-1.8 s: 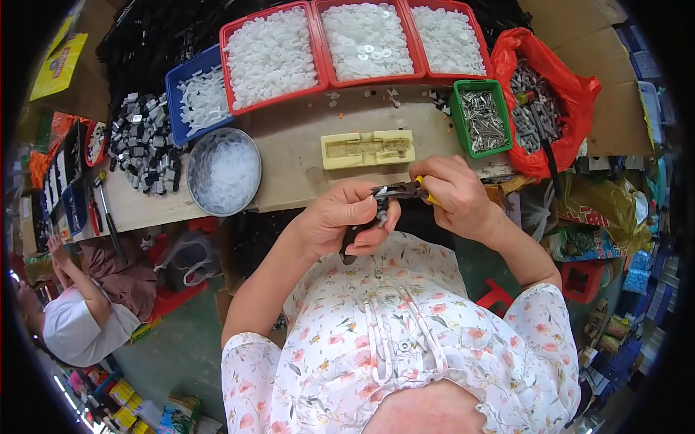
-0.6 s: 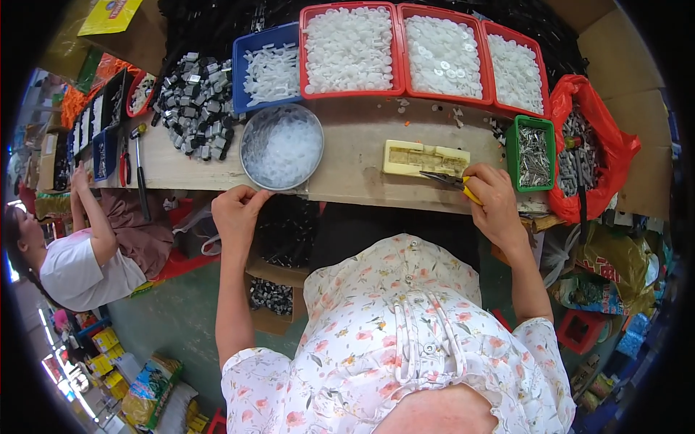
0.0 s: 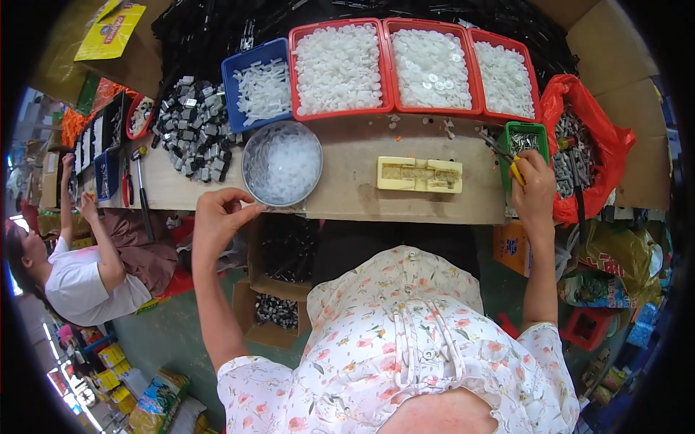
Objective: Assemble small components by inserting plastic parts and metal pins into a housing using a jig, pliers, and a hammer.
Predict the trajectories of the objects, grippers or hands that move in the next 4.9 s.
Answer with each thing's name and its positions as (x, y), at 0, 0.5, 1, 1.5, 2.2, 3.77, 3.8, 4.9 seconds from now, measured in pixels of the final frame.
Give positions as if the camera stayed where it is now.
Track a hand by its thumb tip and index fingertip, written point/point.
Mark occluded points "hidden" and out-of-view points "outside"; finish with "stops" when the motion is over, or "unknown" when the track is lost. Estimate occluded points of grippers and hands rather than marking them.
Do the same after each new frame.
yellow-handled pliers: (509, 158) (467, 152) (468, 146) stops
small grey metal block: hidden hidden hidden hidden hidden (225, 194) (233, 199) (391, 171)
left hand: (255, 204)/(247, 207) (275, 20)/(270, 14) (283, 9)/(275, 6) (414, 181)/(413, 167) (390, 182)/(395, 173) (231, 198)/(228, 183) (235, 202)/(234, 186) (385, 184)/(376, 171)
right hand: (515, 175)/(517, 167) (477, 182)/(476, 151) (483, 173)/(480, 148) (430, 185)/(426, 171) (434, 192)/(422, 176) (440, 186)/(429, 170) (440, 187)/(430, 169) (403, 181)/(401, 164)

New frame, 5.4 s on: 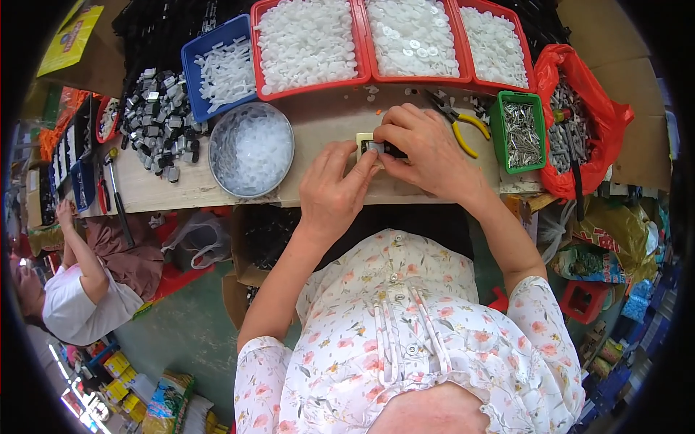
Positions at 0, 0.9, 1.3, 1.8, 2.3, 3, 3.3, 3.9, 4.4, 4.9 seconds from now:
black plastic housing: (391, 150) (410, 150) stops
small white plastic gear: hidden hidden hidden (409, 121) (406, 136) (406, 151) (400, 157) (389, 149) stops
metal pin: hidden hidden (526, 128) (430, 134) (411, 139) (409, 150) (404, 156) (391, 148) (390, 148) hidden
left hand: (372, 169)/(371, 151) (315, 56)/(319, 52) (323, 53)/(319, 53) (401, 116)/(403, 108) (398, 134)/(399, 125) (402, 153)/(397, 135) (404, 170)/(399, 147) (386, 177)/(387, 156) (389, 172)/(390, 156) (397, 114)/(393, 102)
right hand: (386, 159)/(383, 140) (517, 127)/(519, 120) (521, 127)/(522, 120) (441, 142)/(442, 132) (415, 148)/(418, 141) (412, 155)/(412, 144) (409, 157)/(411, 150) (402, 149)/(401, 139) (408, 148)/(408, 139) (519, 128)/(521, 122)

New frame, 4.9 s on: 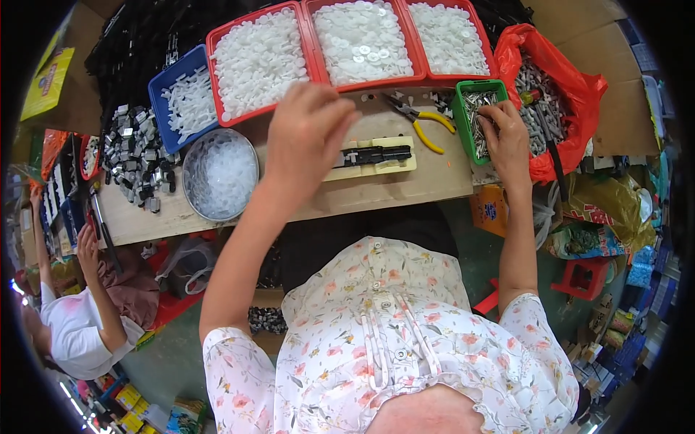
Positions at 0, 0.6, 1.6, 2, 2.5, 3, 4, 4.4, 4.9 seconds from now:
white plastic disc gear: hidden hidden (378, 118) (382, 118) (383, 135) (373, 155) (354, 159) (355, 156) hidden
metal pin: hidden (486, 117) (388, 122) (392, 123) (388, 133) (374, 152) (356, 156) (358, 154) hidden
left hand: (352, 123)/(346, 111) (347, 67)/(345, 60) (377, 119)/(373, 114) (379, 123)/(374, 116) (371, 142)/(370, 133) (374, 168)/(366, 143) (358, 186)/(357, 166) (353, 182)/(356, 164) (383, 136)/(386, 116)
right hand: (485, 116)/(486, 110) (494, 121)/(493, 114) (399, 130)/(404, 125) (404, 134)/(409, 128) (394, 136)/(398, 127) (383, 159)/(385, 150) (371, 163)/(371, 156) (375, 164)/(371, 155) (486, 120)/(488, 113)

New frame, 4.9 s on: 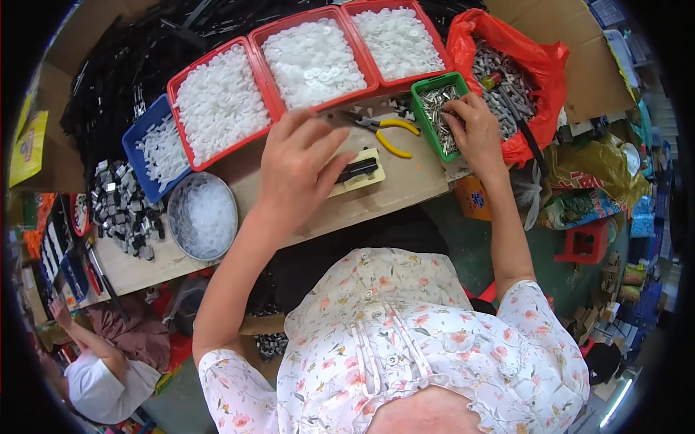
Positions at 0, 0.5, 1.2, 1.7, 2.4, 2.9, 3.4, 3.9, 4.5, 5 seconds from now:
white plastic cam wheel: hidden hidden (436, 100) (431, 129) (412, 140) (404, 169) (383, 191) (325, 178) stops
metal pin: hidden (451, 115) (439, 104) (426, 130) (409, 144) (403, 158) (377, 183) (333, 174) (336, 180) hidden
left hand: (345, 154)/(343, 134) (377, 58)/(381, 53) (412, 94)/(415, 95) (396, 125)/(404, 123) (378, 130)/(388, 139) (380, 154)/(385, 157) (385, 199)/(375, 167) (325, 203)/(312, 182) (336, 203)/(336, 185) (331, 204)/(334, 189)
right hand: (449, 115)/(451, 107) (456, 118)/(457, 112) (448, 107)/(447, 102) (430, 131)/(437, 126) (412, 145)/(420, 138) (410, 167)/(413, 154) (387, 186)/(389, 178) (349, 173)/(348, 166) (347, 180)/(344, 172) (349, 187)/(337, 174)

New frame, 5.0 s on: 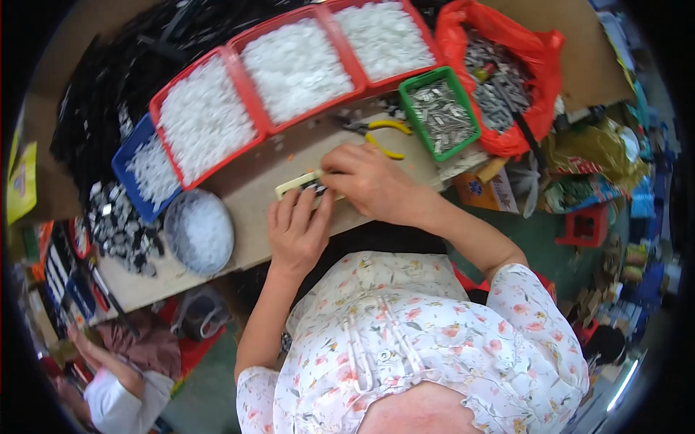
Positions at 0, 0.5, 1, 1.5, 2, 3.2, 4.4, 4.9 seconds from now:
white plastic rod: hidden hidden hidden hidden (145, 187) (223, 214) (295, 193) (307, 190)
grey plastic lever: hidden hidden hidden hidden (490, 93) (337, 180) (314, 190) (325, 188)
left hand: (325, 209)/(327, 194) (323, 206)/(323, 191) (240, 211)/(227, 198) (157, 166)/(155, 160) (149, 184)/(145, 177) (209, 218)/(200, 209) (282, 197)/(276, 183) (300, 192)/(295, 180)
right hand: (342, 191)/(329, 179) (483, 101)/(483, 91) (500, 94)/(501, 89) (502, 89)/(502, 84) (491, 92)/(491, 84) (357, 184)/(347, 170) (340, 201)/(332, 187) (342, 206)/(337, 178)

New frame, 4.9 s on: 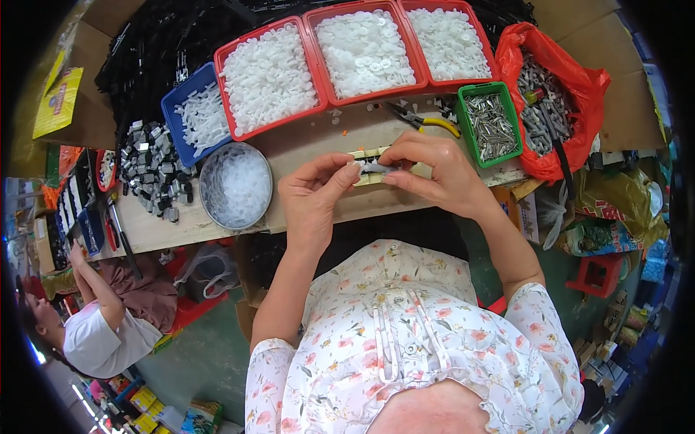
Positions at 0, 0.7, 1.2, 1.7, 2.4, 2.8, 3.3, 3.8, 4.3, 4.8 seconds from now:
white plastic rod: (357, 166) (373, 170) (372, 164) hidden hidden hidden hidden hidden hidden hidden
grey plastic lever: (376, 168) (396, 170) (394, 162) (395, 161) (396, 163) (398, 163) (400, 160) (400, 160) (400, 160) hidden
black plastic cover: hidden hidden hidden hidden hidden hidden hidden hidden (389, 101) (381, 158)
left hand: (350, 167)/(347, 155) (367, 180)/(365, 154) (369, 175)/(365, 158) unknown
right hand: (388, 188)/(388, 161) (409, 186)/(405, 165) (416, 178)/(411, 158) (418, 175)/(413, 157) (408, 174)/(403, 156) (415, 167)/(410, 150) outside outside (433, 94)/(425, 82) (399, 171)/(400, 147)

